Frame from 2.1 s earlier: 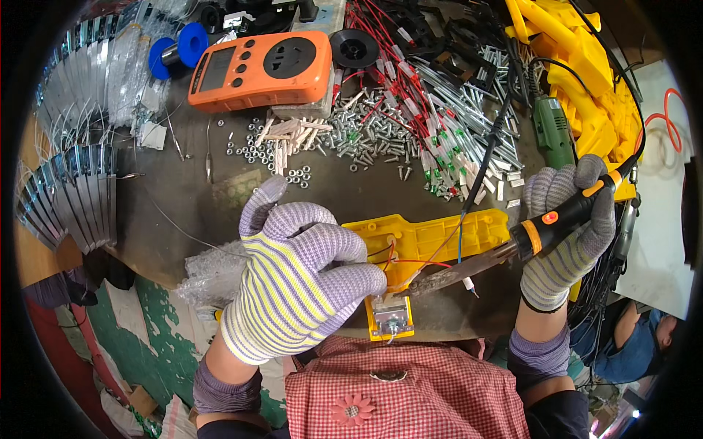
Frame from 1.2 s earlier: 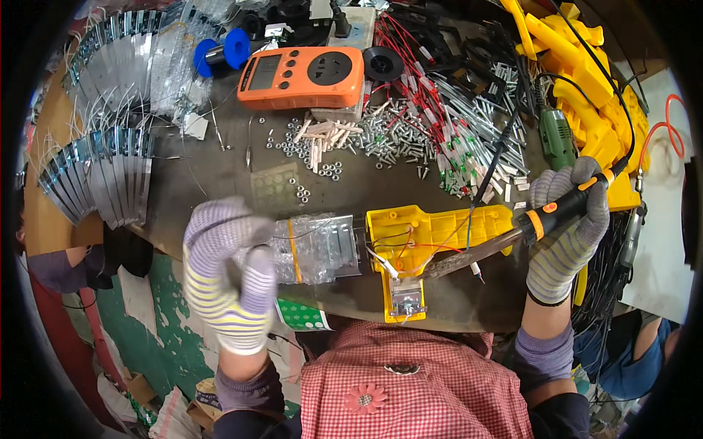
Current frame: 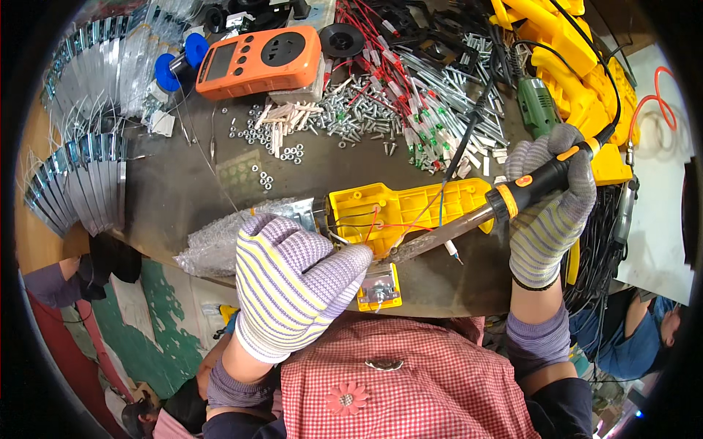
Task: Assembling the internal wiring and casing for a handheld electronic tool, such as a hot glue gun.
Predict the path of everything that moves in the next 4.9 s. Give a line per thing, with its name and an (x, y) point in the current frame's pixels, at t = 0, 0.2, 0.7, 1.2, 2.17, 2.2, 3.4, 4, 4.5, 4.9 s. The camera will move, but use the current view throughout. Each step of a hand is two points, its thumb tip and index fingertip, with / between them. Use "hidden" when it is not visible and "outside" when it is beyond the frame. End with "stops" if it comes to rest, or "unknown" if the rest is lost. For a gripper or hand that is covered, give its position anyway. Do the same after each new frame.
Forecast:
black and orange soldering iron: (501, 204) (501, 204) (572, 231) (514, 243) (503, 230) (503, 230) (527, 237) stops
bundled black power cord with plug: (497, 64) (497, 64) (497, 64) (469, 60) (477, 60) stops
left hand: (351, 271)/(357, 258) (351, 274)/(359, 259) (404, 253)/(435, 226) (351, 237)/(373, 212) (367, 247)/(394, 211) (367, 247)/(395, 211) (370, 248)/(393, 225) (366, 251)/(392, 228) (366, 250)/(389, 229) (372, 255)/(398, 226)
right hand: (586, 147)/(556, 138) (588, 149)/(559, 140) (637, 191)/(610, 176) (602, 212)/(572, 195) (589, 213)/(563, 191) (589, 216)/(564, 192) (601, 213)/(575, 199) stops

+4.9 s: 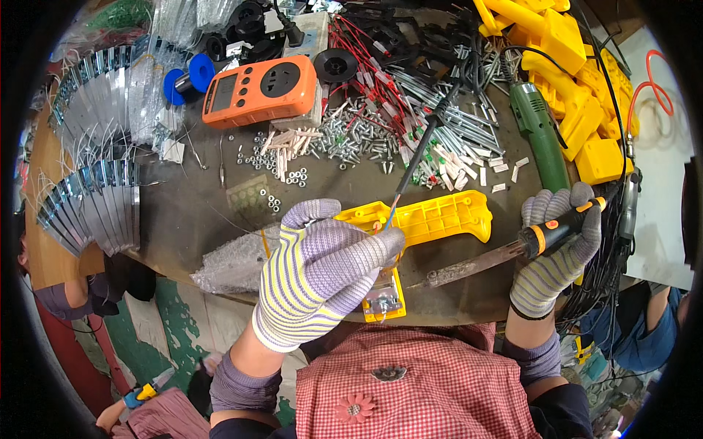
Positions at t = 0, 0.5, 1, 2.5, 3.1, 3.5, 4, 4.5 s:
black and orange soldering iron: (529, 243) (548, 64) outside stops
bundled black power cord with plug: (468, 66) (460, 76) (454, 79) (465, 69) (465, 69) (465, 69) (455, 75) (524, 56)
left hand: (376, 270)/(397, 242) (369, 275)/(392, 245) (375, 267)/(397, 237) (388, 311)/(406, 305) (349, 277)/(354, 265) (355, 278)/(352, 267) (355, 304)/(352, 294) (377, 308)/(384, 297)
right hand: (602, 212)/(575, 199) (588, 101)/(588, 79) (470, 4)/outside (393, 273)/(376, 265) (392, 316)/(375, 301) (392, 312)/(377, 295) (463, 28)/(467, 26) (522, 6)/outside

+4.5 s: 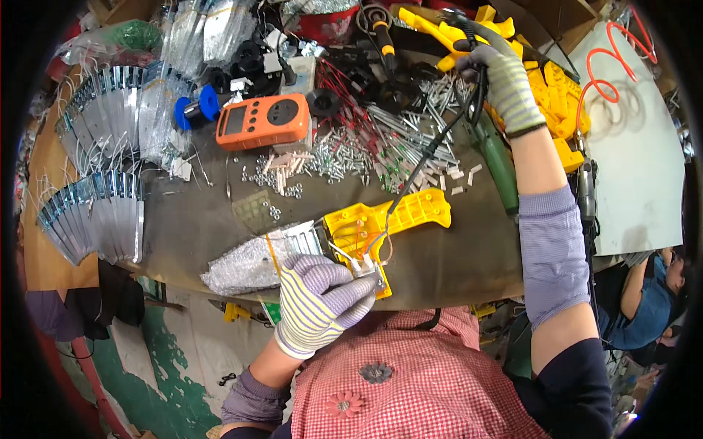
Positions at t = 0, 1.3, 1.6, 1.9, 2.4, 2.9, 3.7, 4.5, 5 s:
bundled black power cord with plug: (475, 82) (370, 123) (342, 127) (349, 130) (365, 130) (369, 132) (371, 109) stops
small metal thermostat switch: (371, 277) (374, 273) (353, 273) (351, 271) (368, 278) (362, 274) hidden (367, 275) (367, 275)
left hand: (366, 299)/(371, 285) (348, 308)/(353, 280) (319, 287)/(326, 272) (322, 275)/(313, 275) (331, 294)/(345, 271) (324, 296)/(338, 285) (354, 299)/(345, 277) (302, 337)/(309, 312) (307, 327)/(298, 316)
right hand: (469, 40)/(464, 24) (283, 110)/(273, 99) (257, 116)/(255, 114) (261, 113)/(259, 114) (274, 109)/(264, 105) (275, 110)/(267, 103) (361, 306)/(366, 294) (325, 330)/(331, 315) (307, 330)/(307, 319)

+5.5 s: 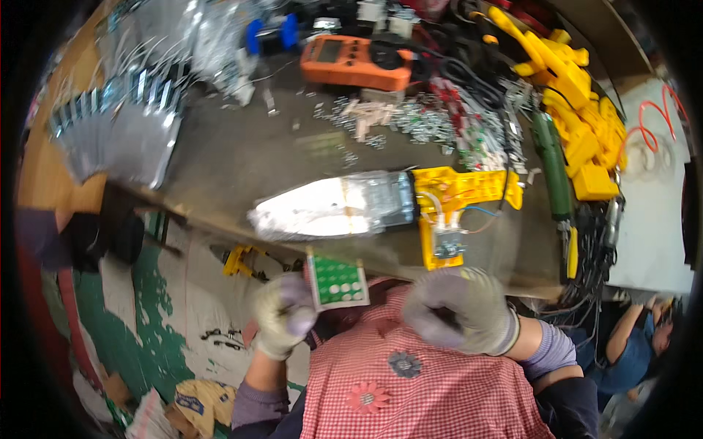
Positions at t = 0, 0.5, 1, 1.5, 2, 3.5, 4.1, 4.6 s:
yellow tool body with bubble-wrapped blade: (439, 194) (439, 194) (439, 194) (439, 194) (439, 194) (476, 217) (445, 220) (441, 216)
bundled black power cord with plug: (467, 80) (467, 80) (378, 52) (353, 29) (329, 10) (560, 186) (556, 165) (548, 167)
small metal thermostat switch: (447, 243) (451, 244) (448, 244) (440, 243) (433, 275) stops
left hand: (315, 302)/(310, 299) (421, 272)/(436, 252) (427, 265)/(437, 249) (409, 266)/(421, 252) (368, 227)/(385, 156) (452, 267)/(472, 242) (422, 250)/(437, 229) (424, 247)/(441, 227)
right hand: (414, 322)/(410, 314) (452, 249)/(462, 241) (406, 44)/(397, 33) (365, 44)/(354, 38) (363, 46)/(349, 36) (521, 264)/(521, 249) (519, 232)/(515, 219) (483, 224)/(480, 206)

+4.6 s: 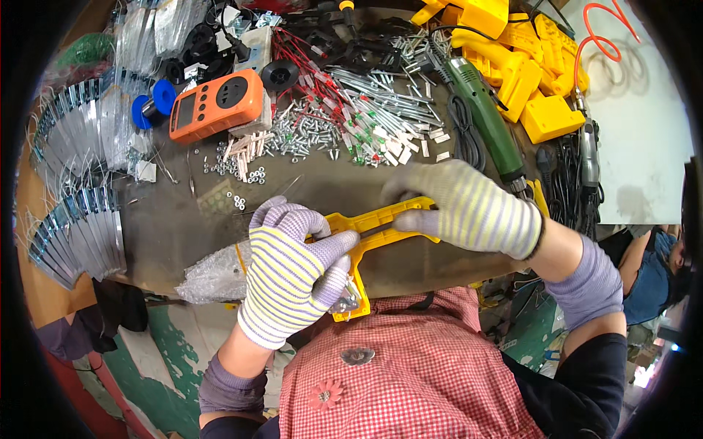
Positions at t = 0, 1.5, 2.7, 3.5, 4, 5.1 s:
yellow tool body with bubble-wrapped blade: (341, 233) (319, 239) stops
small metal thermostat switch: (347, 296) (352, 286) (353, 287) (353, 286) (352, 286) (356, 280)
left hand: (339, 265)/(347, 242) (346, 310)/(340, 274) (345, 307)/(340, 309) (352, 283)/(345, 266) (349, 314)/(336, 283) (355, 314)/(342, 279)
right hand: (403, 220)/(397, 199) (372, 280)/(356, 250) (367, 296)/(347, 272) (354, 278)/(323, 221) (354, 294)/(319, 231) (325, 246)/(319, 231)

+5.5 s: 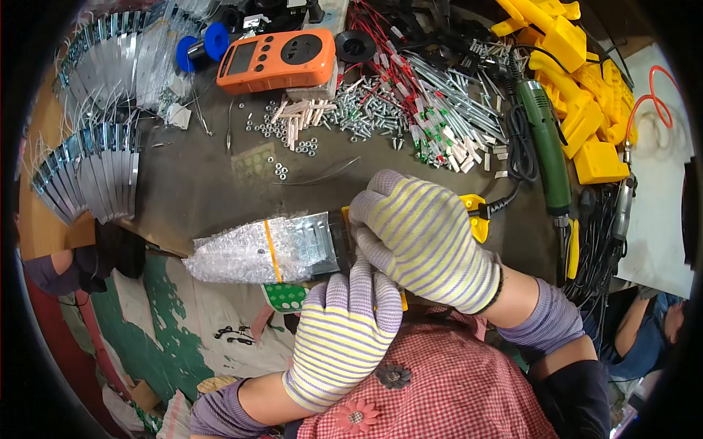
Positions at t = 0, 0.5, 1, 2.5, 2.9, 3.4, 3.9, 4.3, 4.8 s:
yellow plastic casing cover: hidden hidden hidden (501, 386) (616, 195) (399, 258) (386, 245) stops
left hand: (377, 311)/(376, 273) (378, 304)/(378, 270) (374, 313)/(371, 283) (368, 307)/(372, 271) (375, 316)/(374, 275) (371, 304)/(371, 282) (328, 361)/(316, 251) (334, 350)/(333, 265) (372, 310)/(379, 199)
right hand: (364, 230)/(366, 215) (386, 228)/(364, 199) (345, 246)/(348, 233) (508, 355)/(479, 329) (586, 222)/(558, 141) (429, 262)/(421, 202) (373, 277)/(412, 164) (377, 284)/(405, 171) (421, 195)/(425, 169)

